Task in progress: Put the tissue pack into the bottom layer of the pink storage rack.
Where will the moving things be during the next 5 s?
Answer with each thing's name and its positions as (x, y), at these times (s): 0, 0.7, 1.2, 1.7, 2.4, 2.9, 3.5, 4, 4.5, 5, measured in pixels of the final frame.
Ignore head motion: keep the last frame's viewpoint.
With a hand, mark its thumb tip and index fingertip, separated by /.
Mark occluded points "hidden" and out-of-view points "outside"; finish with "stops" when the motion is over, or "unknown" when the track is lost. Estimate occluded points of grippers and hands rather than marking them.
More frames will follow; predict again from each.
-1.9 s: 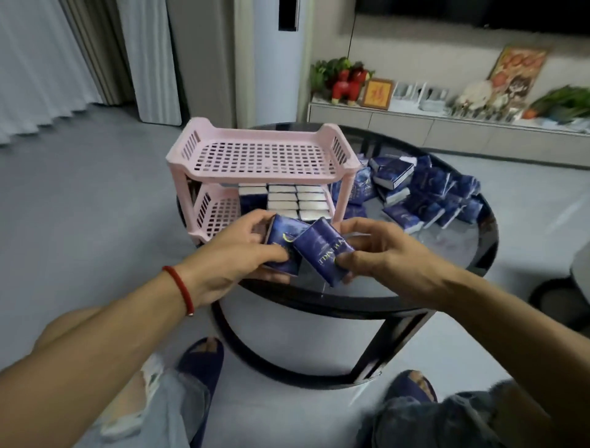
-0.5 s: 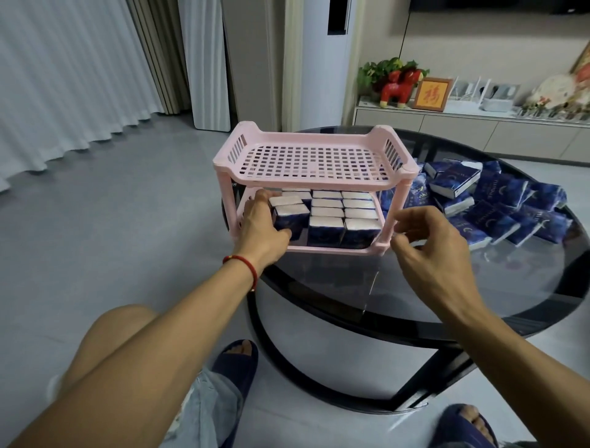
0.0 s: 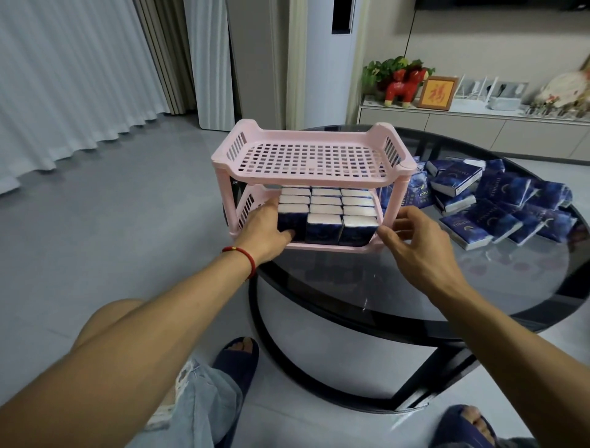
blue tissue pack: (466, 231) (466, 231) (446, 245) (326, 275) (287, 221) stops
blue tissue pack: (494, 221) (494, 221) (494, 221) (494, 221) (494, 221) (494, 221) (494, 221) (468, 257) (442, 266) (409, 264)
blue tissue pack: (525, 226) (525, 226) (525, 226) (525, 226) (525, 226) (525, 226) (525, 226) (525, 226) (496, 228) (472, 251)
left hand: (293, 233)/(287, 198) (293, 231)/(288, 195) (277, 248)/(280, 217) (323, 280)/(340, 234) (284, 230)/(286, 193) (296, 237)/(289, 193) (360, 264)/(382, 246) (453, 258)/(446, 222) (431, 270)/(433, 255) (401, 269)/(403, 243)
right hand: (380, 226)/(386, 218) (423, 235)/(426, 216) (447, 257)/(457, 244) (341, 289)/(322, 256) (387, 241)/(382, 217) (372, 235)/(397, 220) (485, 236)/(517, 213) (475, 280)/(467, 243) (486, 241)/(512, 226) (477, 278)/(475, 236)

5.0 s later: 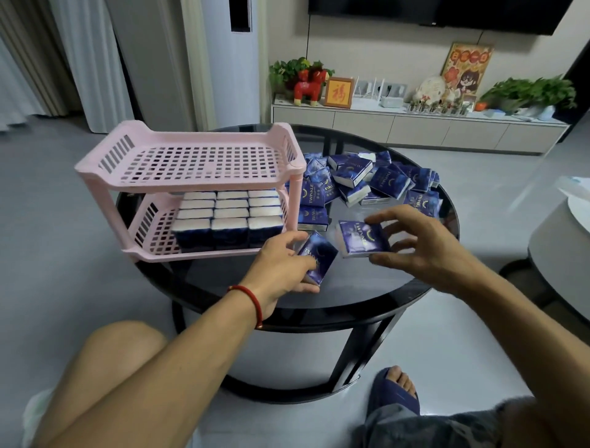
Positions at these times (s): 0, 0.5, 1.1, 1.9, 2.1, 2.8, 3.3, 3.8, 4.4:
blue tissue pack: (316, 257) (265, 263) (172, 211) (173, 195) (166, 191) (164, 185) (163, 183) (167, 189) (167, 189)
blue tissue pack: (362, 237) (281, 266) (159, 244) (172, 216) (166, 211) (168, 203) stops
left hand: (311, 263)/(311, 237) (271, 256)/(281, 236) (121, 231)/(104, 221) (121, 206)/(133, 216) (121, 205)/(133, 214) (124, 205)/(136, 212) (124, 206)/(134, 211) (120, 209)/(133, 214) (131, 221)/(126, 223)
right hand: (371, 260)/(366, 223) (301, 273)/(282, 233) (163, 243)/(172, 225) (171, 213)/(173, 184) (156, 227)/(159, 178) (162, 206)/(173, 207) (152, 215)/(159, 213) (152, 236)/(158, 210) (312, 234)/(313, 217)

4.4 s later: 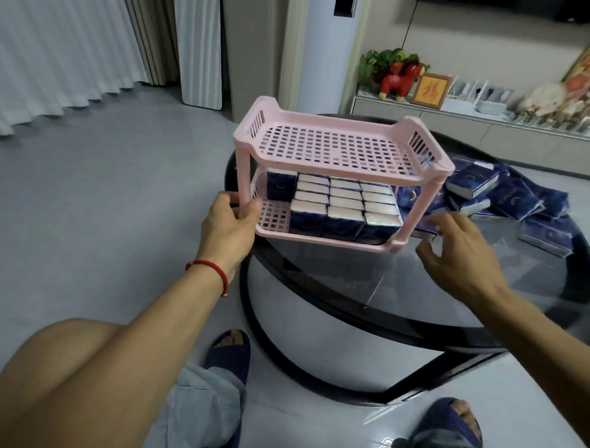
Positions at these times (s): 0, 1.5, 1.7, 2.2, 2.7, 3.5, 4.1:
blue tissue pack: (426, 224) (379, 264) (389, 266) (379, 260) (334, 256) (294, 205) (281, 205)
blue tissue pack: hidden (430, 225) (446, 249) (430, 268) (345, 238) (288, 180) (274, 179)
left hand: (257, 195)/(249, 196) (389, 260)/(381, 243) (395, 259)/(396, 241) (397, 270)/(380, 227) (336, 276)/(335, 237) (267, 208)/(240, 184) (251, 177)/(256, 182)
right hand: (422, 242)/(425, 224) (423, 235)/(433, 226) (430, 263)/(454, 244) (376, 306)/(399, 234) (345, 270)/(348, 238) (294, 215)/(296, 170) (283, 209)/(282, 173)

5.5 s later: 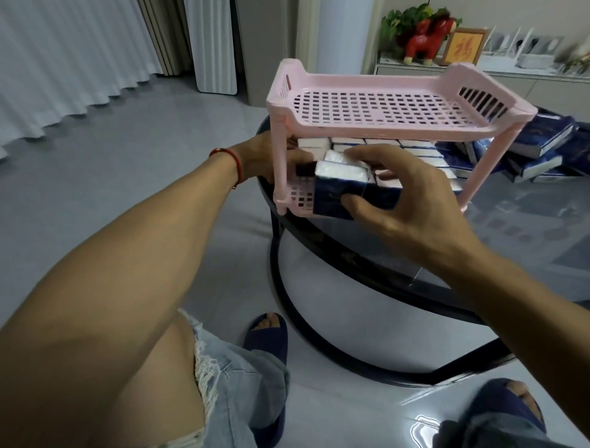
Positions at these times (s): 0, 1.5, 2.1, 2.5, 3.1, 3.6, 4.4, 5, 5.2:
blue tissue pack: (312, 157) (311, 144) stops
blue tissue pack: (339, 188) (311, 169) (306, 169) (310, 166) (308, 169) (315, 163) stops
blue tissue pack: (346, 160) (312, 149) (305, 151) (309, 147) (306, 152) (322, 148) hidden hidden hidden
blue tissue pack: outside outside outside outside outside outside outside (566, 230) (559, 234)
left hand: (308, 167)/(315, 157) (292, 148)/(293, 149) (301, 207)/(293, 180) (295, 208)/(288, 181) (298, 209)/(290, 179) (300, 214)/(289, 213) (586, 236)/(577, 212) (545, 225)/(547, 188) (545, 226)/(537, 195)
right hand: (348, 196)/(352, 152) (311, 194)/(315, 189) (300, 197)/(314, 195) (293, 193)/(318, 188) (300, 197)/(316, 197) (425, 242)/(421, 234) (577, 237)/outside outside outside

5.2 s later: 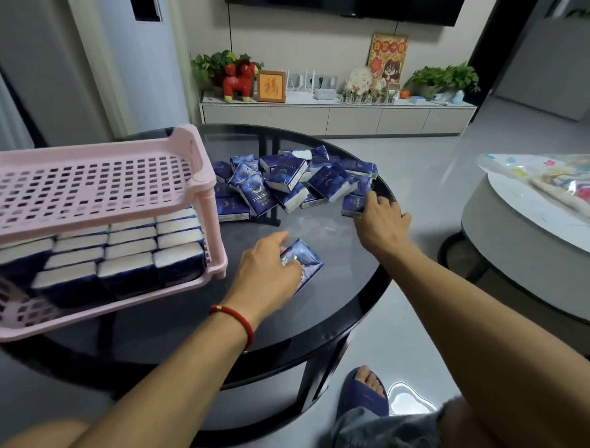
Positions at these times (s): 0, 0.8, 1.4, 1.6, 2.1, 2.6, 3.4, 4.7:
blue tissue pack: (301, 262) (190, 330) outside outside (3, 266) (17, 262) stops
blue tissue pack: (356, 204) (202, 323) outside outside outside outside outside outside
blue tissue pack: hidden (320, 204) (320, 204) (320, 204) (320, 204) (320, 204) (320, 204) (244, 304)
left hand: (290, 259)/(286, 229) (213, 308)/(221, 266) outside outside (12, 310)/outside (28, 291)/outside (13, 304)/outside (220, 313)/(220, 291)
right hand: (365, 215)/(369, 204) (239, 322)/(195, 275) (16, 331)/(21, 277) outside (27, 295)/(37, 253) (28, 326)/(40, 300) (141, 339)/(135, 334) (217, 336)/(240, 295)

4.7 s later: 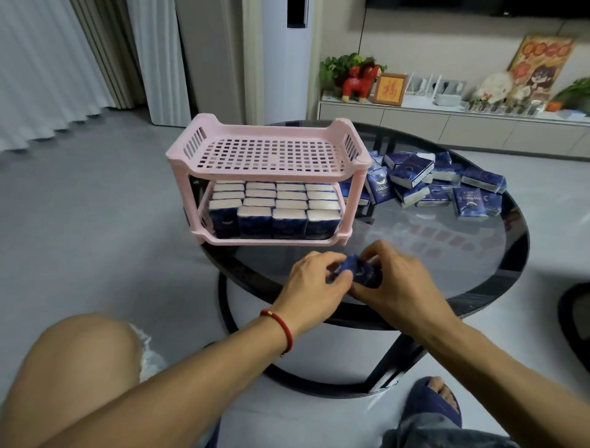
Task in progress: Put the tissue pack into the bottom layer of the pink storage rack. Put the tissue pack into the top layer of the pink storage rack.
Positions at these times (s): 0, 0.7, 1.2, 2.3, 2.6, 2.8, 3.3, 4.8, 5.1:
blue tissue pack: (357, 272) (228, 222) (236, 221) (232, 220) (227, 219) stops
left hand: (350, 266)/(349, 252) (209, 228)/(227, 202) (228, 231)/(234, 203) (253, 227)/(237, 191) (251, 237)/(251, 203) (191, 216)/(182, 208) (178, 156)/(224, 184) (314, 228)/(318, 204) (366, 252)/(389, 238)
right hand: (342, 283)/(363, 259) (266, 246)/(253, 198) (278, 243)/(268, 195) (294, 252)/(283, 200) (302, 266)/(299, 211) (360, 211)/(357, 207) (387, 163)/(347, 196) (449, 218)/(454, 199) (457, 224)/(462, 215)

